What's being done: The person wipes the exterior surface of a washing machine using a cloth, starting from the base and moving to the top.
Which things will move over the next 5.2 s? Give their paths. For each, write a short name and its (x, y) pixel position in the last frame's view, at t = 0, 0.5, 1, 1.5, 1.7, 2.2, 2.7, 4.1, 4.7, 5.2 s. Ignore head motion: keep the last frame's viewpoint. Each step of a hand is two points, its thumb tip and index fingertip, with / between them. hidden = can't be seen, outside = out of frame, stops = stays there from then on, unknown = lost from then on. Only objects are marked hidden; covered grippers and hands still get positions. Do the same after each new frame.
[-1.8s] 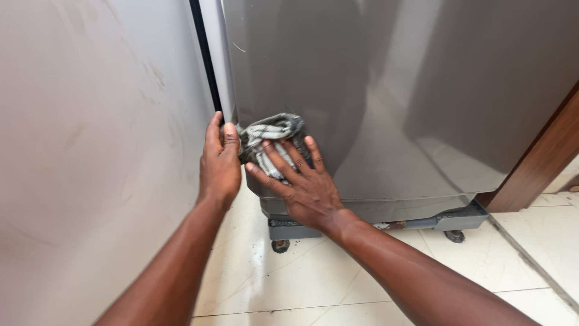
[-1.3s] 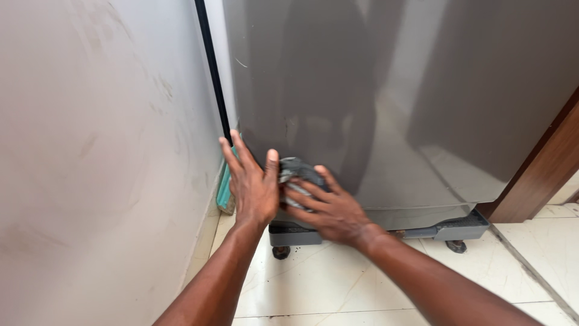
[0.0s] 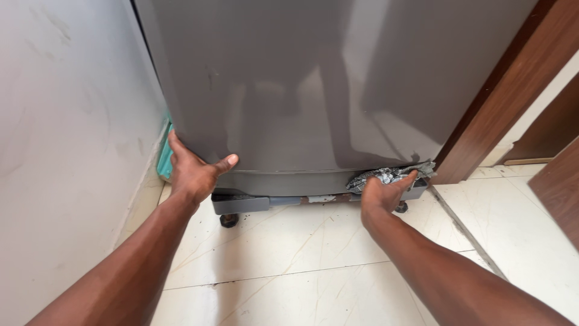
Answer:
grey-green and white cloth: (389, 177) (319, 181) (219, 217) (256, 184) (262, 185) (316, 185) (360, 187) (321, 193) (197, 118) (235, 152)
left hand: (236, 159)/(174, 128) (239, 158)/(171, 132) (213, 154)/(188, 137) (226, 162)/(189, 150) (228, 158)/(183, 153) (235, 150)/(158, 135) (229, 152)/(167, 127) (223, 162)/(168, 132) (131, 126)/(162, 133) (189, 108)/(145, 87)
right hand: (372, 189)/(416, 178) (301, 184)/(342, 175) (226, 235)/(220, 188) (265, 213)/(250, 201) (279, 213)/(263, 204) (341, 210)/(313, 200) (386, 211)/(361, 198) (310, 204)/(351, 192) (210, 167)/(167, 136) (249, 184)/(223, 162)

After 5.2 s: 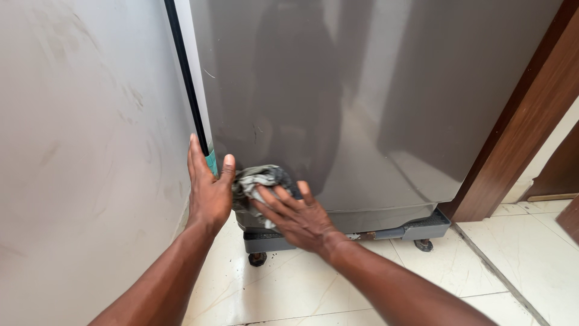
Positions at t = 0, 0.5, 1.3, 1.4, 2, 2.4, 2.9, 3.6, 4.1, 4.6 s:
grey-green and white cloth: (263, 189) (359, 185) (449, 177) (448, 158) (323, 111) (227, 139) (294, 126) (412, 100) (429, 81) (278, 88)
left hand: (231, 154)/(194, 137) (257, 178)/(217, 121) (248, 146)/(199, 99) (248, 146)/(199, 99) (244, 142)/(201, 100) (179, 106)/(179, 96) (248, 134)/(199, 98) (234, 137)/(194, 99) (219, 117)/(186, 100) (242, 130)/(206, 109)
right hand: (275, 218)/(253, 198) (358, 219)/(347, 191) (444, 182)/(485, 164) (440, 168)/(480, 150) (328, 152)/(315, 107) (243, 169)/(211, 150) (291, 166)/(283, 136) (378, 132)/(405, 94) (386, 95)/(422, 69) (292, 131)/(266, 104)

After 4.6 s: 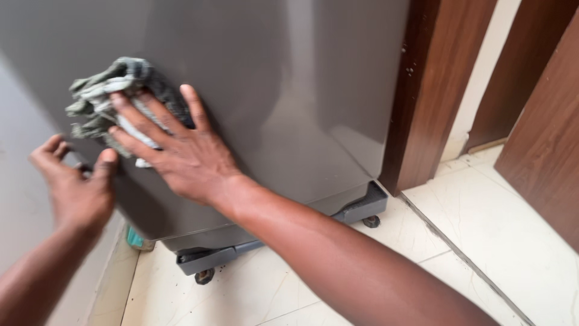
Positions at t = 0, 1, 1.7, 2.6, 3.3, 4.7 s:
grey-green and white cloth: (125, 107) (330, 71) (340, 34) (155, 47) (370, 32) (75, 9)
left hand: (111, 158)/(60, 144) (116, 113)/(34, 96) (94, 115)/outside (84, 92)/(3, 13) (95, 104)/outside (46, 47)/outside
right hand: (162, 151)/(113, 129) (304, 108)/(319, 55) (308, 43)/(357, 2) (190, 108)/(130, 50) (346, 48)/outside (131, 82)/(56, 25)

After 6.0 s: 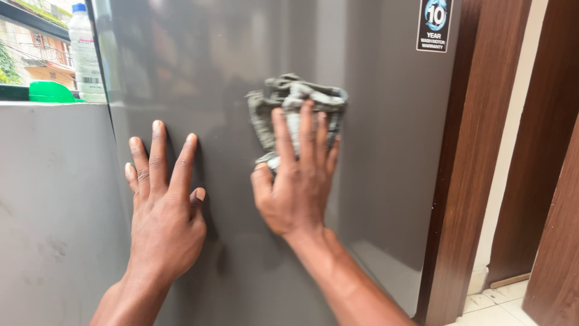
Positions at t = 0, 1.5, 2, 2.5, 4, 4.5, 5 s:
grey-green and white cloth: (295, 118) (413, 161) (421, 167) (268, 123) (409, 222) (427, 158) (172, 148)
left hand: (196, 193)/(189, 140) (205, 198)/(163, 142) (205, 209)/(133, 163) (173, 186)/(142, 159) (205, 222)/(145, 163) (188, 210)/(127, 174) (126, 192)/(115, 172)
right hand: (263, 165)/(280, 109) (382, 171)/(411, 146) (403, 159)/(426, 151) (228, 164)/(246, 124) (408, 209)/(429, 205) (407, 147)/(447, 142) (178, 207)/(160, 157)

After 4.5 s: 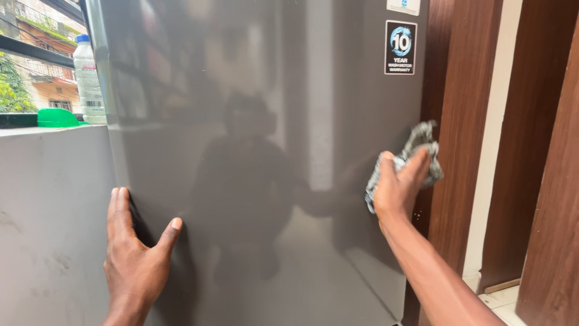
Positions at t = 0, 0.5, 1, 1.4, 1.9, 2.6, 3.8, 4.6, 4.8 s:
grey-green and white cloth: (407, 165) (161, 164) (181, 180) (328, 136) (408, 180) (293, 156) (356, 199) (333, 189) (221, 229)
left hand: (178, 222)/(119, 189) (118, 207)/(107, 188) (160, 195)/(131, 159) (193, 196)/(143, 143) (189, 200)/(145, 150) (171, 179)/(146, 150) (197, 245)/(145, 213) (158, 247)/(148, 222) (142, 246)/(149, 230)
right hand: (388, 155)/(426, 149) (168, 219)/(149, 172) (208, 225)/(170, 191) (303, 166)/(314, 126) (402, 170)/(417, 172) (255, 194)/(276, 160) (331, 235)/(343, 202) (307, 217)/(324, 184) (218, 284)/(204, 248)

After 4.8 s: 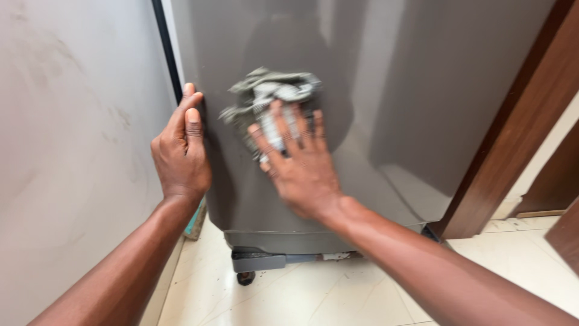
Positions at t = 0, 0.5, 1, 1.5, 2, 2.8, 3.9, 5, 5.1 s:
grey-green and white cloth: (271, 109) (258, 169) (369, 142) (439, 141) (452, 178) (277, 144) (344, 188) (412, 218) (404, 221)
left hand: (193, 108)/(198, 94) (238, 151)/(228, 114) (250, 154)/(230, 112) (247, 151)/(226, 109) (244, 155)/(199, 115) (197, 144)/(203, 140) (243, 186)/(213, 150) (241, 183)/(205, 155) (246, 183)/(200, 159)
right hand: (263, 162)/(252, 125) (269, 201)/(245, 198) (348, 187)/(344, 158) (399, 172)/(419, 141) (448, 167)/(482, 161) (279, 190)/(258, 164) (352, 228)/(330, 205) (414, 210)/(420, 220) (406, 213)/(411, 224)

